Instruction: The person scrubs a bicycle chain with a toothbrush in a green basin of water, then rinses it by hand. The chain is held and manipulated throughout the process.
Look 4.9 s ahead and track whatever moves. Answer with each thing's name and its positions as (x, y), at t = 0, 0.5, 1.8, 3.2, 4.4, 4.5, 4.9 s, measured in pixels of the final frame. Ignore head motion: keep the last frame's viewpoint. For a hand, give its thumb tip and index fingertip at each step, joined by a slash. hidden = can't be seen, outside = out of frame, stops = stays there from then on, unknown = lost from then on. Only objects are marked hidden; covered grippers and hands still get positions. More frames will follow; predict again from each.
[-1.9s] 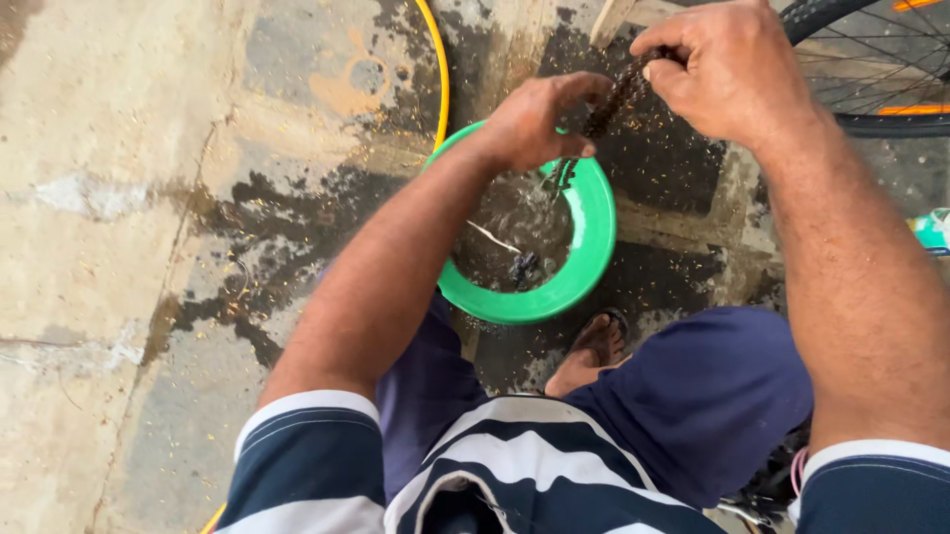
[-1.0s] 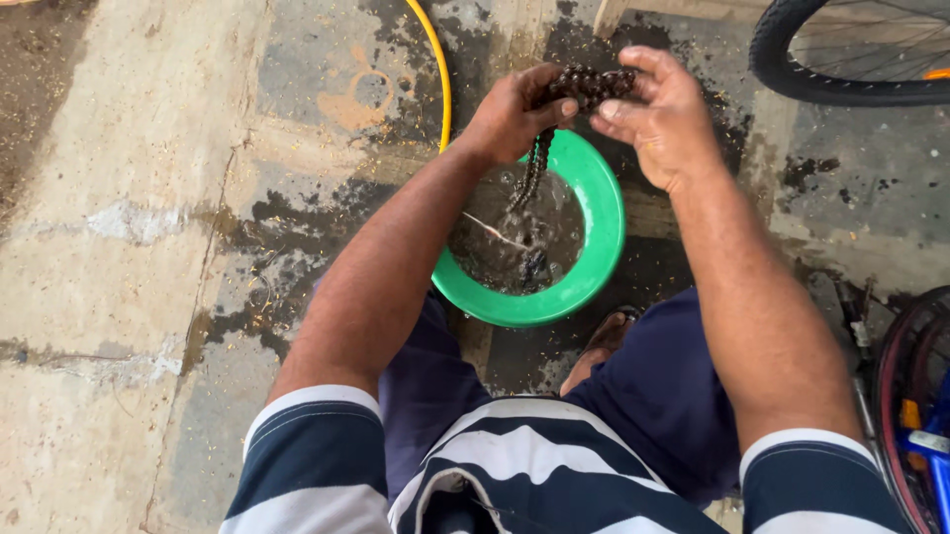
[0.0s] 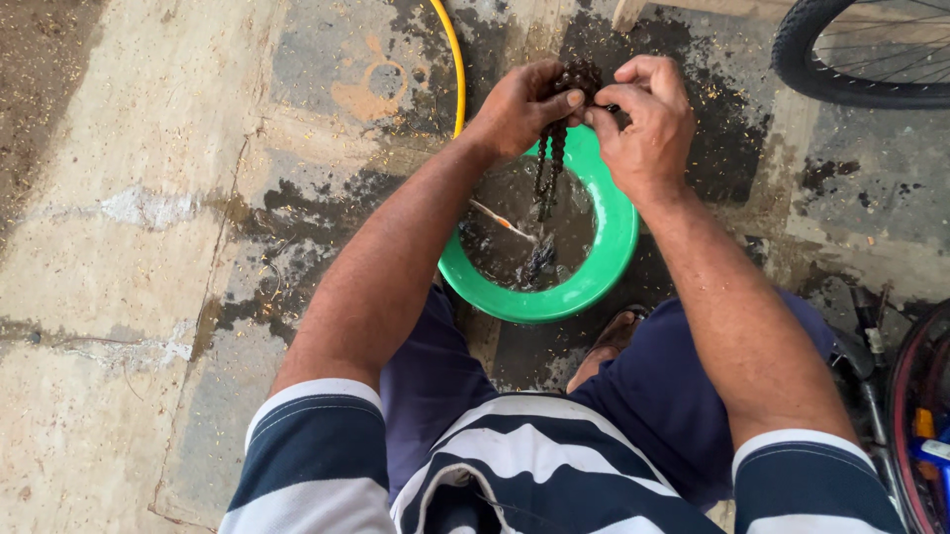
dark bicycle chain: (574, 89) (573, 99) (604, 185) (546, 163) (556, 183) (558, 182) (571, 170)
left hand: (581, 98)/(585, 87) (577, 108)/(575, 96) (618, 213)/(641, 119) (553, 189)/(576, 107) (559, 164)/(577, 126) (556, 159)/(569, 120) (559, 215)/(570, 93)
right hand: (590, 115)/(602, 104) (624, 141)/(625, 107) (674, 71)/(617, 98) (594, 162)/(614, 114) (634, 121)/(551, 138) (632, 122)/(550, 140) (639, 114)/(560, 120)

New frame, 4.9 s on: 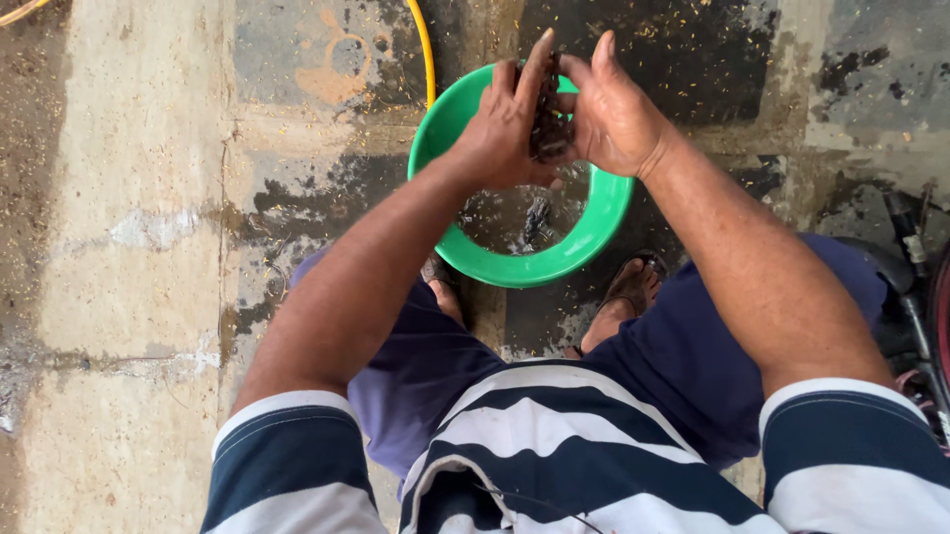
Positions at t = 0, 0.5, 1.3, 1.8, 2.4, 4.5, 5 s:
dark bicycle chain: (549, 119) (551, 120) (544, 121) (534, 110) (579, 90) (570, 183) (575, 189)
left hand: (548, 169)/(536, 33) (536, 155)/(553, 43) (526, 154)/(548, 36) (527, 161)/(523, 32) (592, 148)/(546, 5) (444, 93)/(418, 55) (442, 98)/(421, 63)
right hand: (609, 43)/(529, 65) (550, 111)/(540, 84) (589, 95)/(596, 49) (617, 74)/(627, 29) (577, 87)/(568, 61) (555, 158)/(561, 145) (559, 163)/(580, 147)

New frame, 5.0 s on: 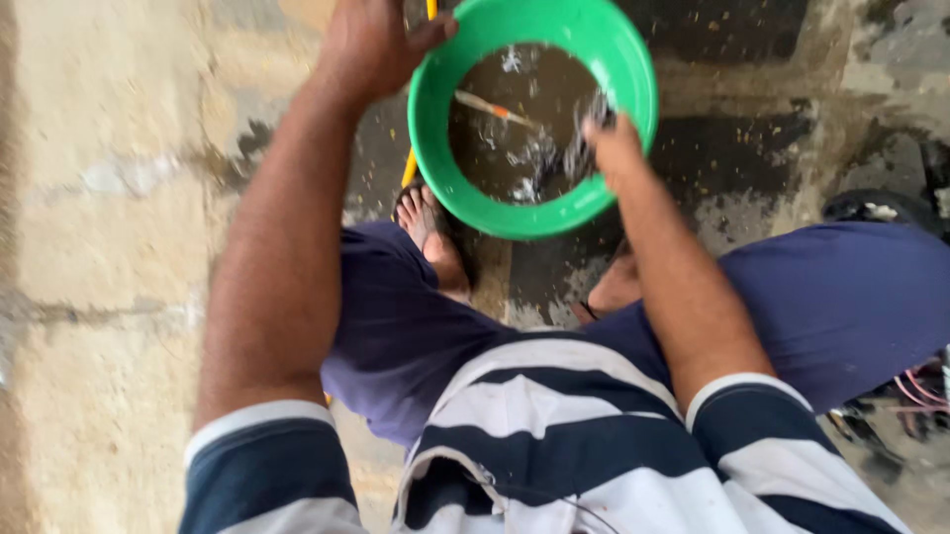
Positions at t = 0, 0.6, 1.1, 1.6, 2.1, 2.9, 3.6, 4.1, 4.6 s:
dark bicycle chain: (588, 136) (573, 128) (542, 123) (637, 224) (727, 320) (812, 241) stops
small dark scrubbing rag: (546, 166) (546, 166) (546, 166) (546, 166) (546, 166) (546, 166) (546, 166) (519, 153) (553, 132)
left hand: (447, 27)/outside (446, 37)/outside (396, 30)/outside (403, 55)/(391, 8) (381, 80)/(372, 29) (403, 78)/(403, 25) (510, 139)/(505, 125) (553, 171)/(549, 160) (583, 149)/(573, 139)
right hand: (571, 108)/(595, 91) (562, 107)/(570, 85) (535, 89)/(562, 63) (872, 267)/(899, 254) (725, 301)/(724, 296) (709, 332)/(684, 323) (832, 275)/(842, 267) (634, 126)/(638, 116) (603, 95)/(564, 120)

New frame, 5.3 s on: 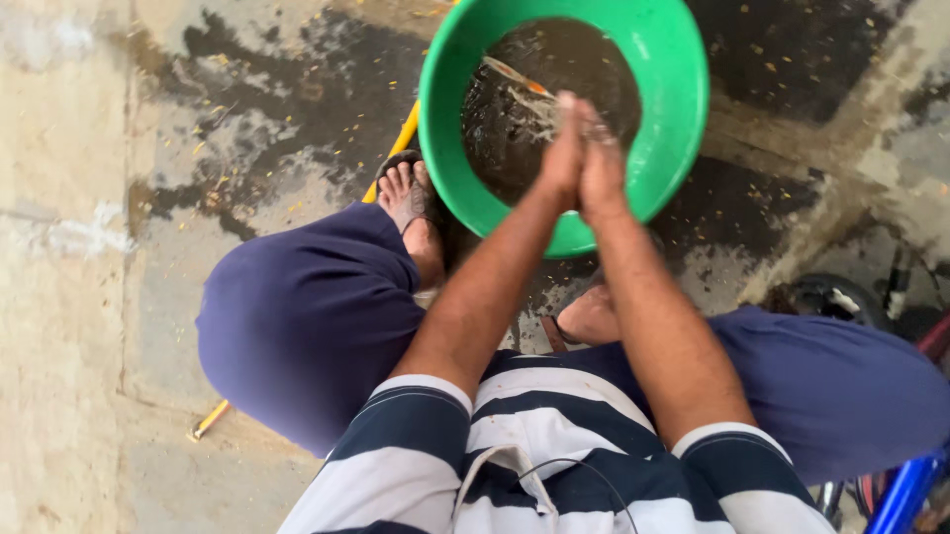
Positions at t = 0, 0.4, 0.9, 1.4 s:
left hand: (560, 88)/(595, 110) (552, 67)/(580, 63) (532, 111)/(516, 110) (563, 153)/(524, 117)
right hand: (589, 112)/(576, 102) (610, 117)/(601, 105) (728, 46)/(718, 102) (713, 93)/(707, 146)

